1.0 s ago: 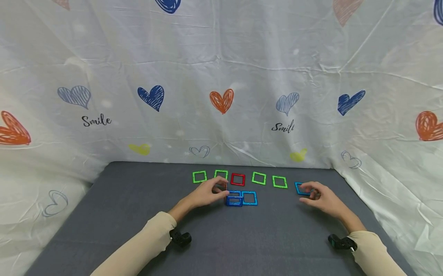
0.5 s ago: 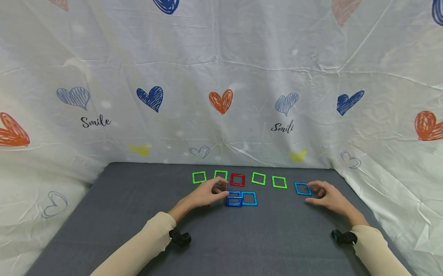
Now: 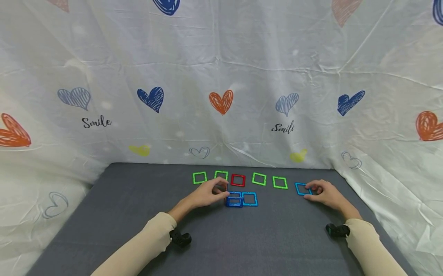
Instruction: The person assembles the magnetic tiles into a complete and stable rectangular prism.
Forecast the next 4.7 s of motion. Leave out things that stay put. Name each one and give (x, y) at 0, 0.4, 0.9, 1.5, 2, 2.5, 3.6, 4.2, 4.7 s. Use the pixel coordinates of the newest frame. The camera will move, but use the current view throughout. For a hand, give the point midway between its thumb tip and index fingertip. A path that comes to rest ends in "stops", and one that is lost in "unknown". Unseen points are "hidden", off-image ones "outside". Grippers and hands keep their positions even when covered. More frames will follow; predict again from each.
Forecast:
light blue square magnetic tile: (304, 189) (304, 189) (305, 190) (307, 192) (301, 191) (292, 192) (273, 196) (269, 199) (267, 202)
right hand: (304, 193) (306, 195) (307, 196) (310, 195) (305, 194) (296, 192) (277, 192) (273, 196) (269, 198)

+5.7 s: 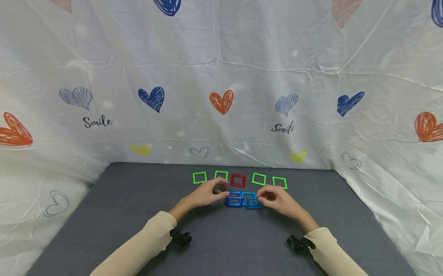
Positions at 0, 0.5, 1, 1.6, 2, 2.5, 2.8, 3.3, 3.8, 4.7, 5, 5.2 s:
light blue square magnetic tile: (255, 202) (251, 203) (251, 203) (250, 202) (251, 203) (250, 203) (251, 203) (250, 204) (242, 211) (229, 214) stops
left hand: (227, 189) (227, 189) (227, 189) (227, 189) (226, 189) (222, 195) (225, 195) (225, 193) (223, 191) (227, 188) (222, 200) (223, 206)
right hand: (257, 200) (255, 200) (254, 200) (254, 200) (256, 198) (256, 192) (252, 192) (252, 198) (254, 210) (249, 223) (252, 202) (250, 195)

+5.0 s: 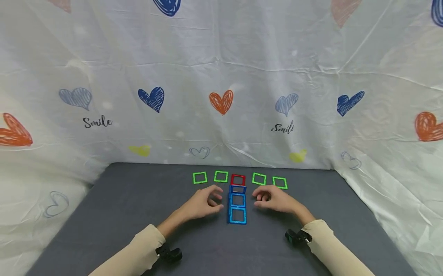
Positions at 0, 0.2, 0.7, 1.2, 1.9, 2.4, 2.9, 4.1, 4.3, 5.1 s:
light blue square magnetic tile: (229, 215) (229, 215) (229, 214) (225, 204) (226, 198) stops
left hand: (222, 200) (223, 206) (229, 208) (221, 204) (219, 196) (226, 194) (235, 193) (222, 190) (212, 193) (195, 190)
right hand: (252, 202) (250, 195) (243, 191) (250, 198) (252, 209) (252, 211) stops

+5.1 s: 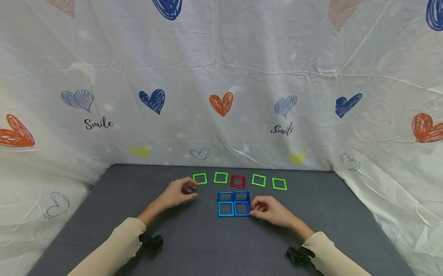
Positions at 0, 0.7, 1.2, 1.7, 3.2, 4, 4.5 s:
green square magnetic tile: (199, 179) (199, 179) (200, 179) (199, 179) (193, 183) (200, 195) (207, 199)
left hand: (195, 191) (198, 183) (197, 184) (196, 185) (189, 187) (194, 193) (202, 197)

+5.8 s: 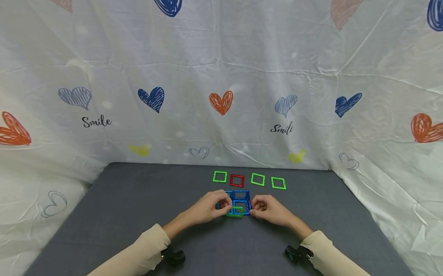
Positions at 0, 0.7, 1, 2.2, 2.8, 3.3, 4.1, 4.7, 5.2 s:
green square magnetic tile: (235, 212) (240, 214) (240, 214) (242, 212) stops
left hand: (230, 209) (234, 211) (236, 210) (238, 211) (235, 212) (235, 211) (235, 210) (235, 209) (218, 204)

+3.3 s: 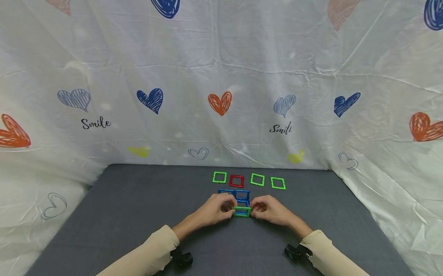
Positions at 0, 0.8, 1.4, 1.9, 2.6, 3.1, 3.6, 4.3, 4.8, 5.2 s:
left hand: (234, 211) (235, 210) (235, 210) (217, 205) (196, 203) (198, 197) (208, 190) (214, 181) stops

